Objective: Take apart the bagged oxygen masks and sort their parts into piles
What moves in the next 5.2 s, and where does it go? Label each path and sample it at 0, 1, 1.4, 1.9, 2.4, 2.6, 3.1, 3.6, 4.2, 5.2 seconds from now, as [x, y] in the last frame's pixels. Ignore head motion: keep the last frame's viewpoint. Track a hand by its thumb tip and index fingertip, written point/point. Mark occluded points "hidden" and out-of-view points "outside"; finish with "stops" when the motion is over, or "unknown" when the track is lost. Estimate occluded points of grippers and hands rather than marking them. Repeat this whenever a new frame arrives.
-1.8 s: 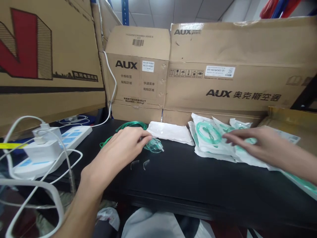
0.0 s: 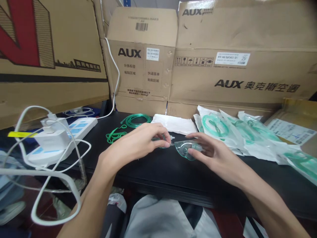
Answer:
clear oxygen mask: [188, 149] [193, 152] [196, 152] [195, 154] [193, 154] [193, 154] [197, 142] [202, 136] [210, 139] [210, 144]
metal nose clip: [171, 143] [187, 148] [188, 149] [189, 150] [186, 148] [187, 150] [188, 141] [194, 130] [204, 131] [206, 138]
left hand: [168, 142]/[169, 145] [189, 149]/[185, 144] [189, 150]/[192, 146] [188, 149]/[186, 151] [186, 151]/[184, 155] [187, 151]/[186, 154] [187, 140]/[185, 131] [197, 123]/[193, 134] [202, 132]/[199, 133] [205, 140]/[203, 139]
right hand: [189, 149]/[185, 140] [195, 152]/[189, 143] [196, 150]/[189, 142] [196, 153]/[189, 144] [194, 154]/[187, 144] [194, 153]/[188, 144] [202, 144]/[196, 132] [203, 142]/[202, 129] [211, 135]/[208, 130] [209, 143]/[208, 139]

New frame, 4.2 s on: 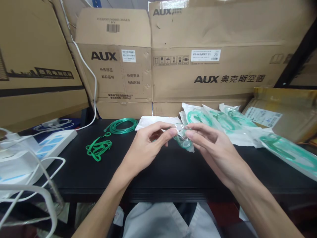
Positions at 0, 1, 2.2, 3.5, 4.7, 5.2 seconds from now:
clear oxygen mask: [184, 139] [184, 144] [184, 143] [185, 156] [181, 148] [179, 154]
metal nose clip: [179, 130] [182, 137] [184, 138] [187, 152] [180, 142] [175, 150]
left hand: [178, 132]/[177, 133] [181, 140]/[180, 138] [188, 144]/[181, 140] [194, 158]/[183, 158] [178, 136]/[181, 146] [101, 143]/[101, 139]
right hand: [186, 134]/[185, 129] [185, 142]/[185, 138] [185, 143]/[188, 143] [187, 152]/[188, 151] [179, 147]/[179, 140] [179, 153]/[177, 145]

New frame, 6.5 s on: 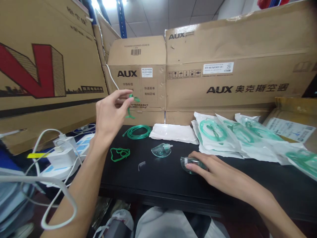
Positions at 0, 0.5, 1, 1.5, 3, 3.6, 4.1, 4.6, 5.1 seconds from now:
clear oxygen mask: [190, 165] [215, 163] [215, 164] [221, 164] [209, 160] [204, 150] [201, 150] [199, 149] [198, 147]
metal nose clip: [186, 161] [197, 162] [208, 164] hidden hidden hidden hidden hidden hidden
green elastic strap: [132, 107] [189, 169] [187, 168] [185, 170] [181, 166] [180, 165] [180, 165] [179, 164] [182, 163]
left hand: [132, 98]/[133, 92] [192, 147]/[193, 145] [189, 169]/[190, 172] [182, 170]/[192, 170] [192, 159]/[193, 165] [198, 157]/[196, 160] [197, 154]/[195, 157] [198, 155]/[195, 155] [196, 149]/[197, 155]
right hand: [190, 164]/[187, 158] [211, 161]/[211, 159] [205, 159]/[203, 158] [188, 177]/[190, 179] [210, 159]/[208, 153] [207, 153]/[204, 145] [204, 152]/[203, 146] [200, 151]/[201, 146] [204, 149]/[202, 145]

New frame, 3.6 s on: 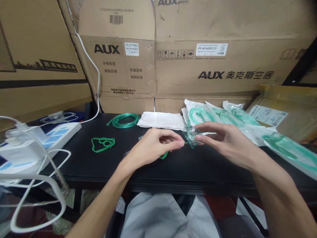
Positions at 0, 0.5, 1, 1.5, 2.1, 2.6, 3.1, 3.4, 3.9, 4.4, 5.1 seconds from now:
clear oxygen mask: [192, 136] [189, 135] [187, 135] [186, 133] [184, 142] [177, 137] [174, 137] [190, 137] [197, 143] [198, 134] [202, 128]
green elastic strap: [166, 153] [166, 152] [165, 151] [168, 150] [179, 147] [180, 137] [175, 136] [176, 145] [185, 153] [185, 144] [188, 142]
left hand: [185, 143]/[184, 146] [185, 140]/[183, 144] [185, 141]/[183, 141] [184, 135]/[185, 141] [193, 146]/[191, 133] [183, 142]/[185, 134] [180, 141]/[180, 132] [183, 134]/[184, 124] [167, 142]/[167, 141] [177, 136]/[177, 140] [184, 136]/[184, 140]
right hand: [195, 138]/[192, 132] [192, 138]/[191, 132] [188, 137]/[189, 132] [192, 134]/[190, 130] [193, 135]/[189, 138] [204, 130]/[203, 134] [209, 126]/[211, 130] [187, 147]/[183, 127] [197, 157]/[187, 131] [197, 147]/[195, 131] [199, 140]/[200, 122]

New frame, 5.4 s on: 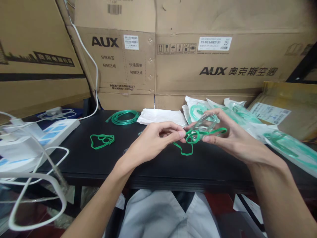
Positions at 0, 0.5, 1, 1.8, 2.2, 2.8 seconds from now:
clear oxygen mask: [204, 124] [204, 126] [195, 135] [189, 139] [191, 140] [180, 133]
green elastic strap: [190, 140] [187, 142] [178, 144] [177, 139] [179, 140] [180, 125]
left hand: [187, 133]/[186, 138] [186, 132]/[185, 136] [183, 128]/[182, 132] [183, 127]/[181, 127] [185, 129]/[186, 126] [179, 132]/[178, 125]
right hand: [201, 138]/[202, 120] [197, 144]/[201, 124] [190, 145]/[192, 130] [187, 127]/[182, 127] [187, 129]/[187, 130] [206, 115]/[207, 116]

